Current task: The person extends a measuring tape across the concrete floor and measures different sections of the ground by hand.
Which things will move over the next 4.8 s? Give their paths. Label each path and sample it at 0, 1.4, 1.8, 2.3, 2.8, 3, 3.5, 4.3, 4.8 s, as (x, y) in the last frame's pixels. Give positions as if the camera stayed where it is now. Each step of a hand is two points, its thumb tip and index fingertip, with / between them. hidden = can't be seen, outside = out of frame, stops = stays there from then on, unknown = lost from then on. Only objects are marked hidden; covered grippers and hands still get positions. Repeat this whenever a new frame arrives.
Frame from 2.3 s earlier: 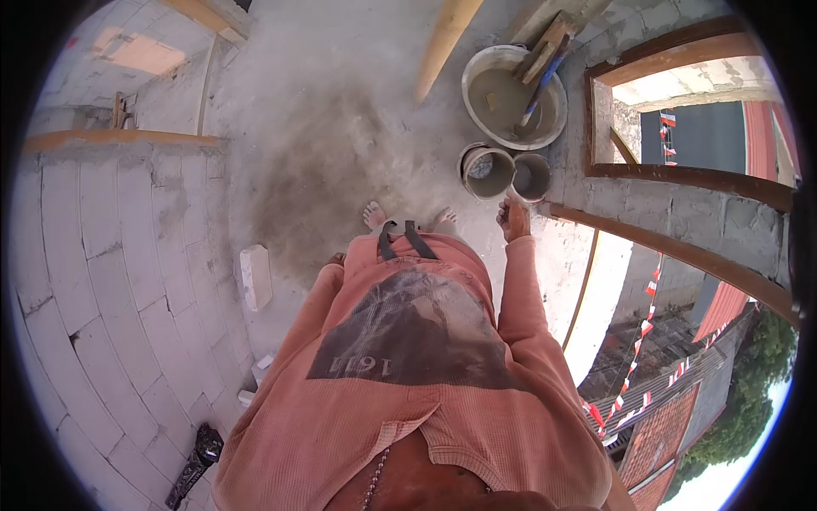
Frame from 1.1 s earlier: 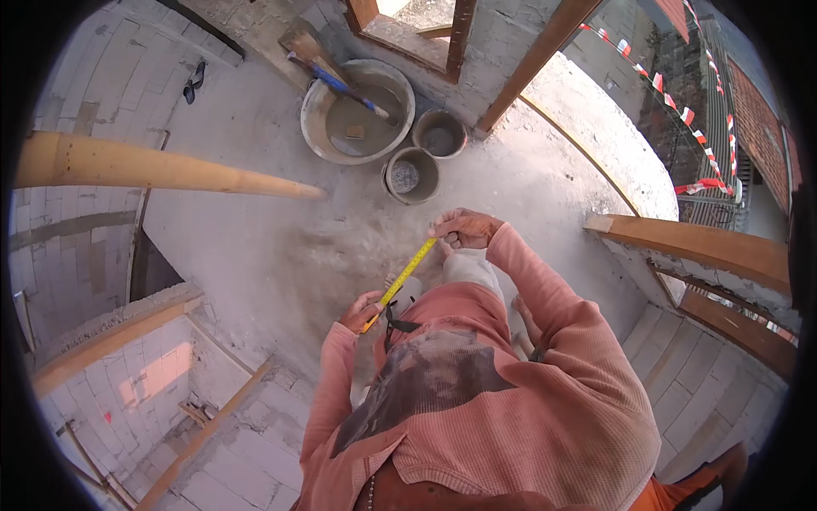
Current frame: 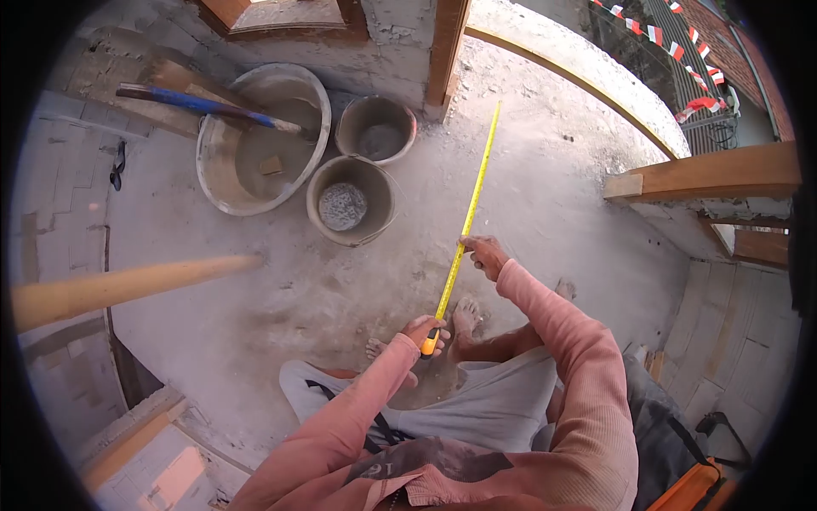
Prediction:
yellow tape measure: (430, 342) (455, 268) (431, 312) (442, 292) (441, 287) (441, 286) (442, 285) (441, 286) (443, 278)
left hand: (441, 321)/(441, 323) (460, 252)/(463, 254) (434, 296)/(437, 299) (443, 276)/(446, 279) (442, 271)/(444, 274) (442, 271)/(443, 274) (442, 270)/(444, 273) (442, 271)/(444, 273) (444, 263)/(445, 266)
right hand: (463, 237)/(460, 245) (483, 138)/(483, 142) (479, 139)/(479, 144) (468, 166)/(470, 170) stops

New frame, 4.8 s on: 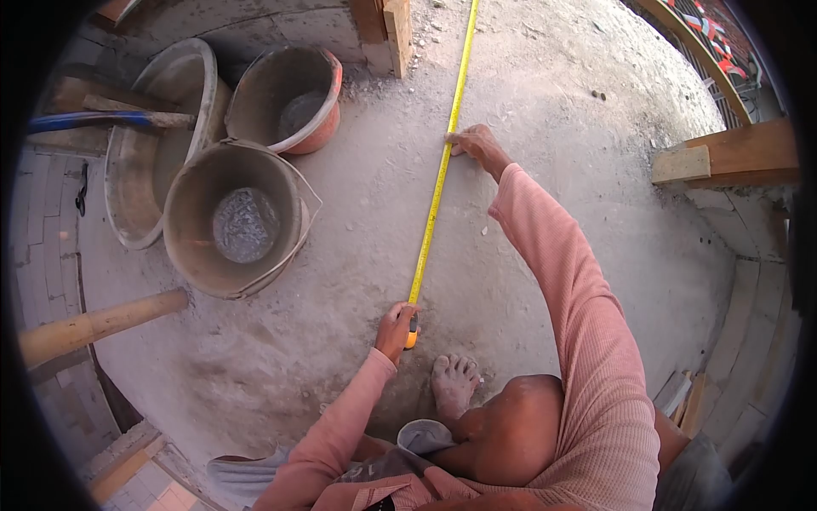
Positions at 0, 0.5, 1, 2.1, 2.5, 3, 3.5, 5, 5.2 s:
yellow tape measure: (411, 332) (417, 315) (418, 314) (425, 295) stops
left hand: (413, 306)/(417, 309) (417, 290)/(422, 293) (419, 288)/(422, 290) (426, 268)/(432, 272) stops

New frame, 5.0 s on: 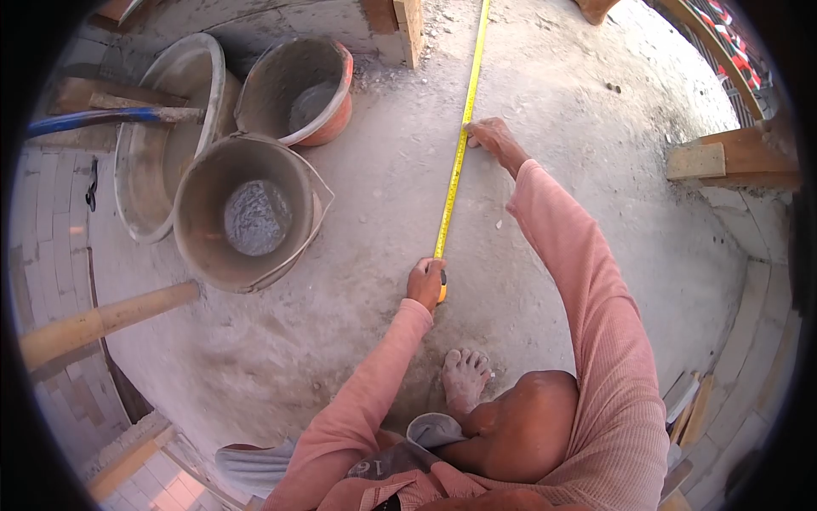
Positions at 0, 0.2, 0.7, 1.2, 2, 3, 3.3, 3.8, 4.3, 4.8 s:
yellow tape measure: (442, 287) (442, 286) (442, 260) (445, 258) (441, 287) (457, 256) (439, 285) stops
right hand: (468, 127)/(470, 137) (466, 128)/(469, 137) (475, 135)/(474, 137) (454, 175)/(460, 173) (518, 34)/(516, 33) (489, 30)/(489, 28) (497, 31)/(497, 30) (525, 43)/(524, 41) (522, 42)/(521, 41) (501, 35)/(500, 34)

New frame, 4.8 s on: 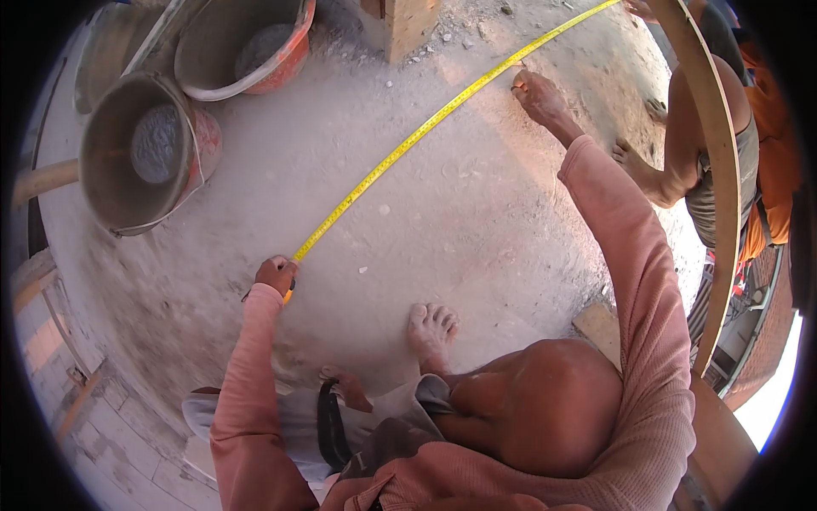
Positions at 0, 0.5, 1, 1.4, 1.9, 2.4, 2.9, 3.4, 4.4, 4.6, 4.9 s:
right hand: (518, 88)/(519, 86) (508, 74)/(511, 72) (503, 80)/(508, 76) (501, 79)/(506, 75) (503, 81)/(505, 75) (504, 78)/(506, 74) stops

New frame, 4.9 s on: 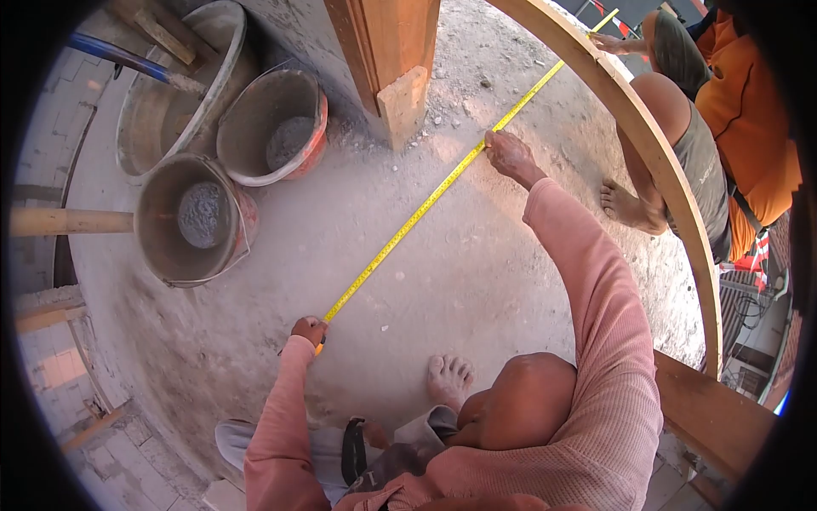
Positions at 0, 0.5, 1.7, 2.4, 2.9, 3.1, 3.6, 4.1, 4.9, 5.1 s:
right hand: (492, 148)/(493, 145) (492, 149)/(492, 145) (492, 148)/(492, 145) (491, 147)/(491, 146) (551, 110)/(560, 98) (536, 130)/(535, 126) (520, 146)/(518, 142) (519, 158)/(517, 151) stops

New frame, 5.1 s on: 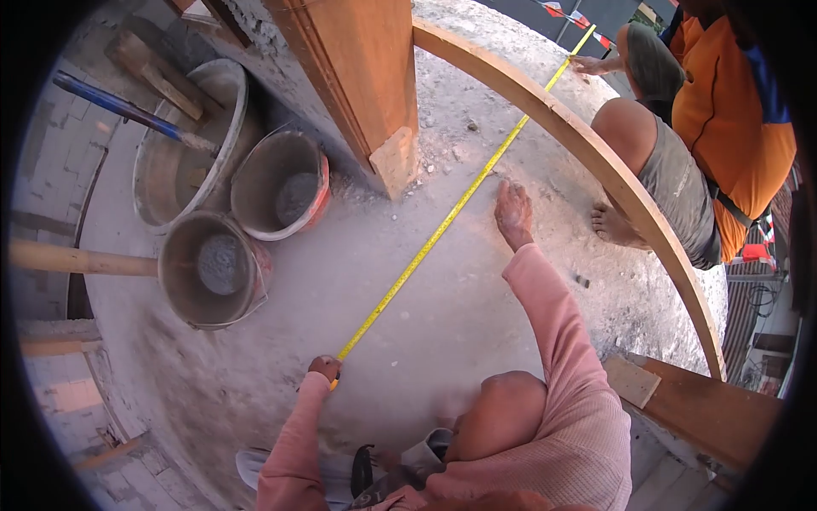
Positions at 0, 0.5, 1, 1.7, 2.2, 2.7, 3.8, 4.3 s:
right hand: (504, 198)/(505, 188) (504, 200)/(505, 188) (504, 200)/(505, 187) (505, 199)/(505, 189) (505, 190)/(506, 183) (508, 156)/(508, 154) (543, 128)/(553, 120) (548, 111)/(555, 112)

